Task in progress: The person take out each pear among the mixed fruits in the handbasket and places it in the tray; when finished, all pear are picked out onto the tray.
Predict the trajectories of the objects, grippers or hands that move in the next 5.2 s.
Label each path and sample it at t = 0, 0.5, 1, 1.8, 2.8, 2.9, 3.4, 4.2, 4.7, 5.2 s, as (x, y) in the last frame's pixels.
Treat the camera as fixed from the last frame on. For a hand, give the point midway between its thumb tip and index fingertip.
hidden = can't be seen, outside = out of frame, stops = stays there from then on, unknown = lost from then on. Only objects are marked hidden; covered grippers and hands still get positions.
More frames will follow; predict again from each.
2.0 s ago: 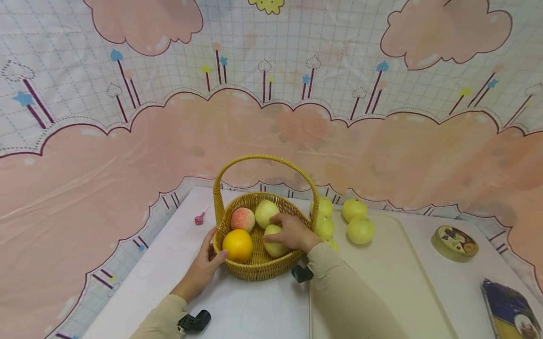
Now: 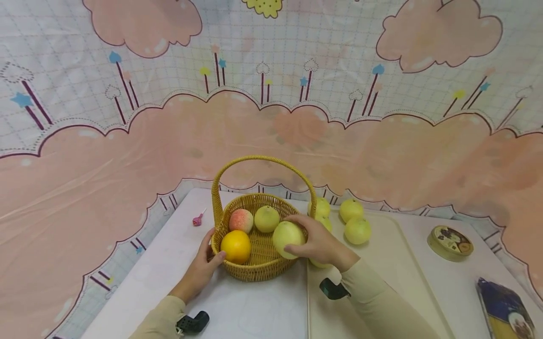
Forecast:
yellow-green pear: (288, 240) (292, 242) (304, 245) (355, 250) (368, 253) stops
right hand: (278, 233) (283, 237) (297, 240) (349, 245) (363, 247) (362, 248) (360, 249) (365, 243) (354, 232) (333, 231)

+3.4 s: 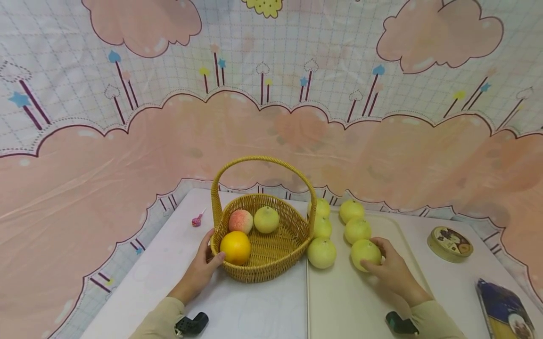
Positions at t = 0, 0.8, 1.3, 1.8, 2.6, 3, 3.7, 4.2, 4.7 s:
right hand: (360, 250) (365, 244) (354, 233) (333, 231) (288, 235) (272, 225) (262, 212) (259, 214) (259, 217)

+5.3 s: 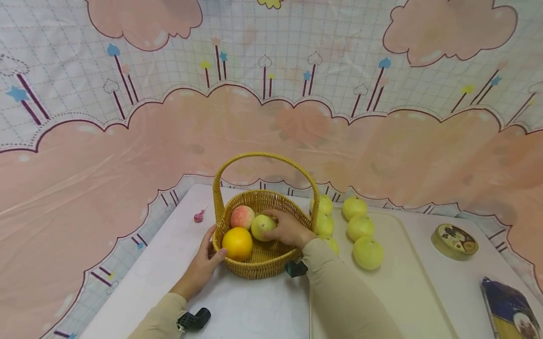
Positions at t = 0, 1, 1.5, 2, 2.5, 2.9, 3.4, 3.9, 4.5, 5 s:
yellow-green pear: (263, 228) (265, 230) (267, 222) (279, 228) (299, 235) (325, 245) (344, 253) (352, 259) (349, 261) (349, 264)
right hand: (256, 224) (255, 228) (258, 218) (272, 224) (292, 233) (317, 241) (336, 249) (344, 253) (341, 257) (341, 259)

